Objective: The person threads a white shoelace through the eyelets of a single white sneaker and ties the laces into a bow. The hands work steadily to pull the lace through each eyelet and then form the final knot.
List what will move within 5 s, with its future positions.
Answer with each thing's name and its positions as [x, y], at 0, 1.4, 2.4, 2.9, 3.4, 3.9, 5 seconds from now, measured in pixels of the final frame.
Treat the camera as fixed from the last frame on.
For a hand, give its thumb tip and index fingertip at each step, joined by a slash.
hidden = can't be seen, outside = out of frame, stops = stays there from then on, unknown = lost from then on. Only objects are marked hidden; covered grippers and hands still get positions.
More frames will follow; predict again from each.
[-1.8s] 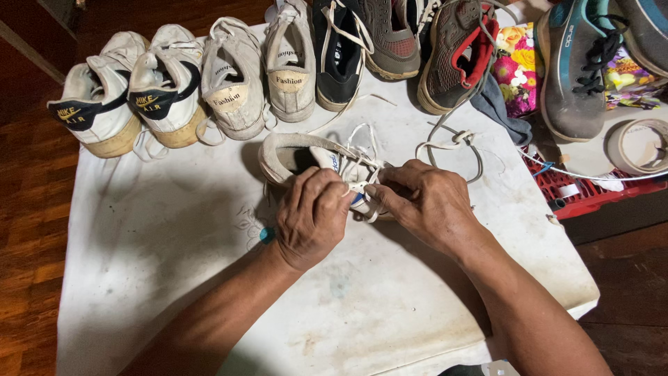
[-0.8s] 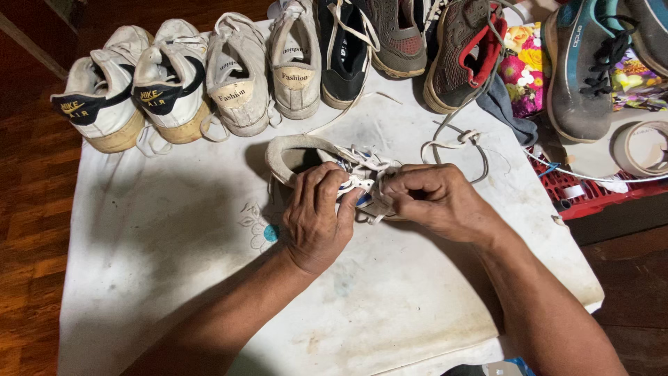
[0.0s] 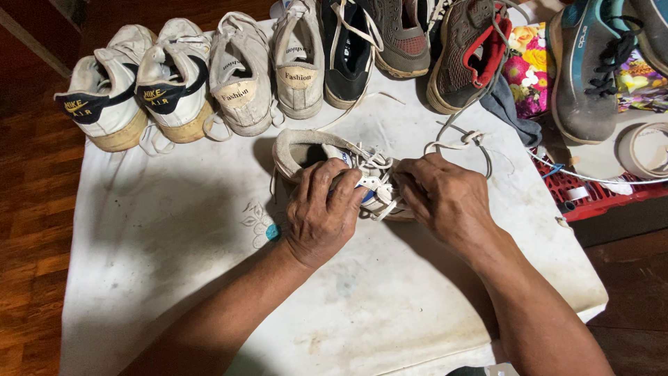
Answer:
white sneaker with blue stripes: [351, 174] [352, 174] [351, 174] [354, 173] [348, 179] [334, 183] [319, 187]
white shoelace: [379, 181] [380, 178] [379, 182] [381, 179] [375, 191] [362, 194] [353, 181]
left hand: [363, 190]/[356, 168] [362, 187]/[356, 164] [360, 186]/[355, 163] [363, 188]/[359, 162] [361, 184]/[347, 190] [349, 176]/[347, 160] [336, 189]/[333, 182]
right hand: [402, 184]/[400, 168] [403, 183]/[401, 166] [397, 177]/[396, 160] [400, 180]/[406, 160] [394, 187]/[395, 170] [386, 200]/[386, 174] [368, 191]/[366, 187]

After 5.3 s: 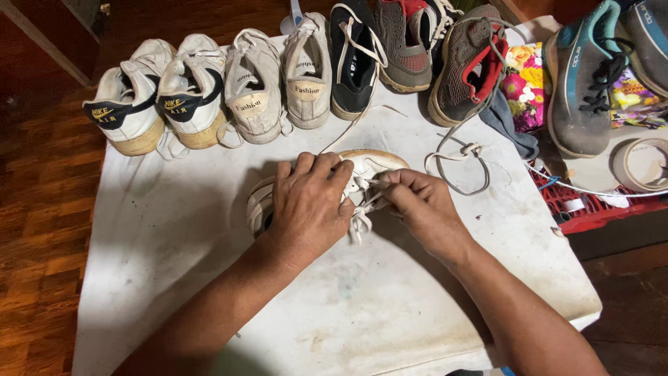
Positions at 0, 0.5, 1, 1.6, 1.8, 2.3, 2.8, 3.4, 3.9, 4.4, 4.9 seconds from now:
left hand: [345, 202]/[347, 165] [338, 197]/[345, 173] [338, 194]/[345, 164] [342, 195]/[347, 173] [342, 195]/[344, 173] [343, 193]/[343, 173] [345, 191]/[343, 173] [360, 191]/[343, 176] [346, 194]/[348, 175] stops
right hand: [389, 187]/[374, 187] [389, 186]/[380, 196] [367, 192]/[368, 174] [398, 176]/[392, 174] [385, 201]/[387, 186] [369, 204]/[371, 193] [365, 204]/[376, 190] [366, 201]/[375, 203] [407, 173]/[402, 172] [386, 200]/[378, 177] [374, 205]/[370, 185]

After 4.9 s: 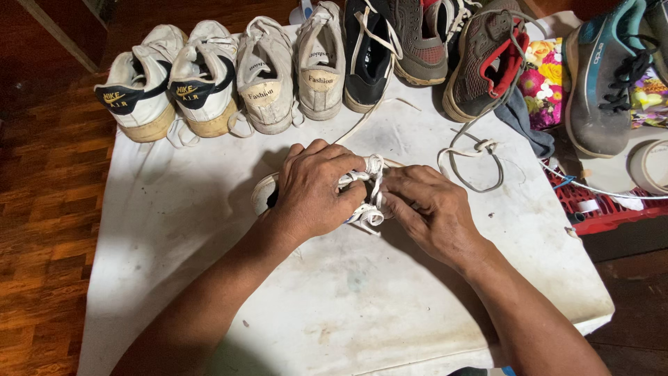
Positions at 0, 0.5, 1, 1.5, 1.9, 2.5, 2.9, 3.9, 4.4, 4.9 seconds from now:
white sneaker with blue stripes: [335, 191] [335, 190] [337, 188] [336, 184] [337, 183] [338, 184] [355, 184] stops
white shoelace: [373, 194] [373, 199] [374, 200] [385, 204] [387, 203] [370, 194] [387, 186] [407, 179] [408, 196] [394, 201]
left hand: [356, 187]/[360, 166] [357, 182]/[357, 164] [357, 176]/[354, 161] [352, 174]/[352, 159] [352, 174]/[352, 158] [342, 160]/[338, 138] [363, 173]/[361, 159] [363, 177]/[358, 162] [372, 193]/[369, 167] [376, 200]/[373, 167]
right hand: [386, 201]/[383, 180] [397, 212]/[396, 211] [401, 205]/[396, 205] [410, 224]/[403, 227] [431, 213]/[423, 209] [385, 196]/[388, 183] [400, 183]/[406, 173] [428, 168]/[417, 172] [424, 212]/[414, 217] [400, 267]/[398, 261]

